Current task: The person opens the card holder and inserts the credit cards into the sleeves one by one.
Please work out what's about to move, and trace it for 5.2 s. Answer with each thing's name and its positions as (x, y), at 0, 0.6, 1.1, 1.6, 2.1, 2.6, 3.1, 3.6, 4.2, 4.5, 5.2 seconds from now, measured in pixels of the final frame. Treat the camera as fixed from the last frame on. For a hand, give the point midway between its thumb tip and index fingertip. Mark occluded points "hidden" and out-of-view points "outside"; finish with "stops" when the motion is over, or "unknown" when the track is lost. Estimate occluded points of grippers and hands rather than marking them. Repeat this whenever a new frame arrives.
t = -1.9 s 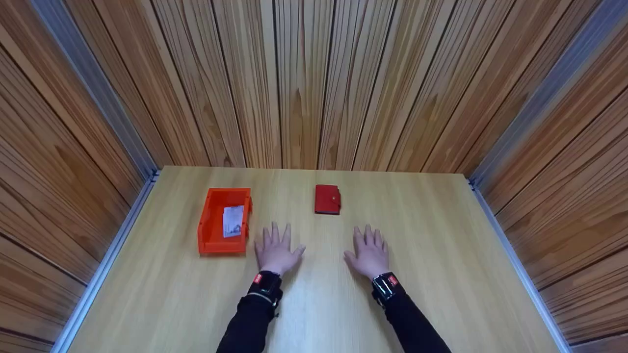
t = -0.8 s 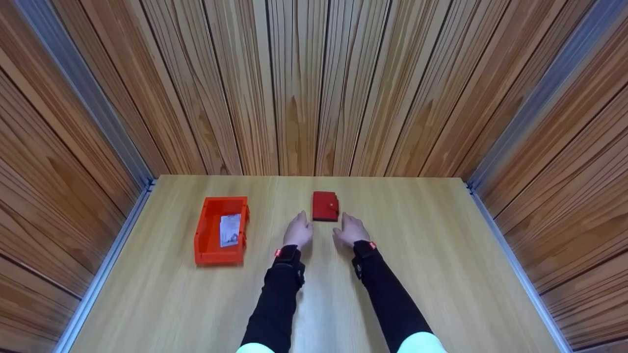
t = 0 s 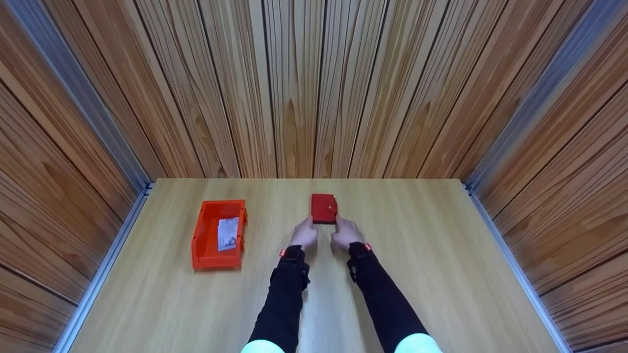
red card holder: (324, 209) (324, 208) (322, 213) (321, 222) (322, 231) (324, 241) (324, 248) stops
left hand: (317, 222) (319, 220) (317, 221) (314, 229) (316, 239) (317, 250) (317, 257) (316, 260) stops
right hand: (340, 225) (340, 222) (343, 221) (340, 229) (341, 239) (342, 250) (343, 257) (343, 261) (343, 262) (343, 261) (336, 252)

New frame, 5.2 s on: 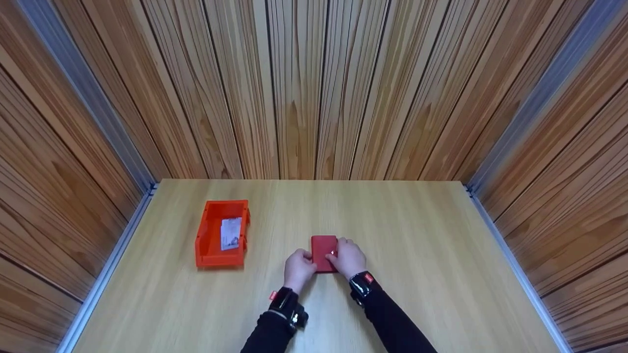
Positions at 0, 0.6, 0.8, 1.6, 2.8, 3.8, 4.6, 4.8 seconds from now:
right hand: (338, 252) (340, 252) (341, 252) (343, 253) (345, 253) (355, 249) stops

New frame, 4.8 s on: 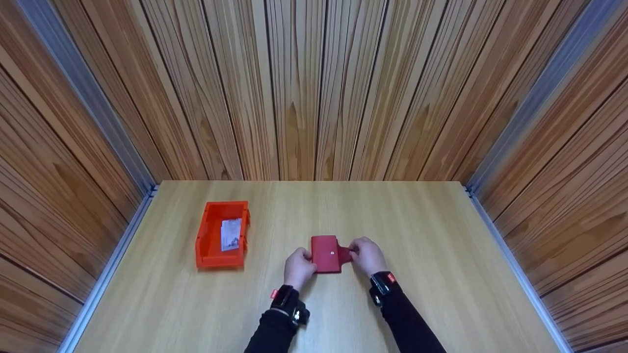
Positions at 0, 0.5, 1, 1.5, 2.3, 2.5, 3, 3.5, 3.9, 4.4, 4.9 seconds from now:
left hand: (316, 264) (318, 264) (319, 259) (336, 248) (340, 248) (338, 247) (333, 248) (321, 248) (312, 247) (296, 252) (291, 258)

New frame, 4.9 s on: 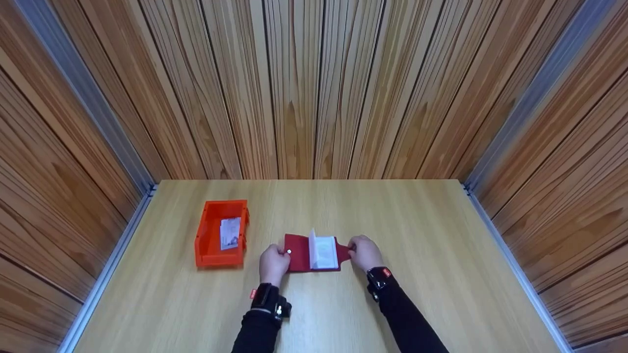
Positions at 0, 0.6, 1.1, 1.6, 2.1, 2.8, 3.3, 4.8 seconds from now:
right hand: (355, 252) (355, 251) (355, 252) (346, 242) (322, 247) (309, 258) stops

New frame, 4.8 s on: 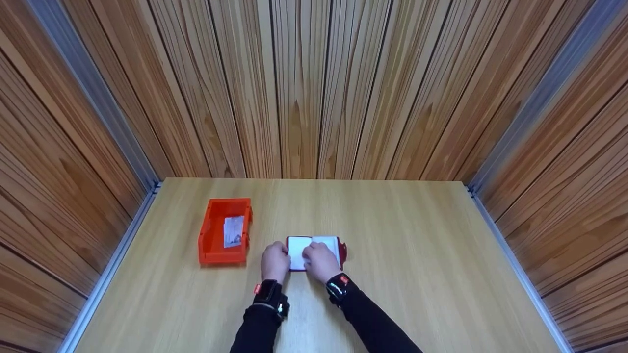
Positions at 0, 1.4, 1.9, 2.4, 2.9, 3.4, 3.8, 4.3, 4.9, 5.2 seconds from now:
right hand: (310, 261) (338, 242) (337, 243) (337, 244) (336, 246) (331, 248) (326, 250) (316, 252) (311, 254) (311, 254)

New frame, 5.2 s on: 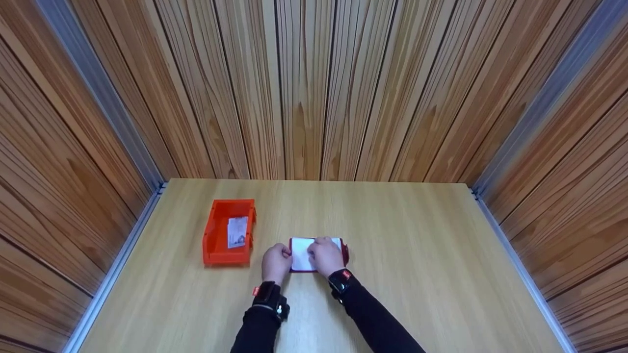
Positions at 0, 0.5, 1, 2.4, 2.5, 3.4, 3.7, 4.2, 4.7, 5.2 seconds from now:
left hand: (295, 257) (293, 256) (292, 254) (296, 257) (296, 257) (296, 257) (297, 258) (296, 257) (295, 245) (266, 226)
right hand: (315, 255) (315, 255) (314, 255) (323, 247) (328, 246) (344, 249) stops

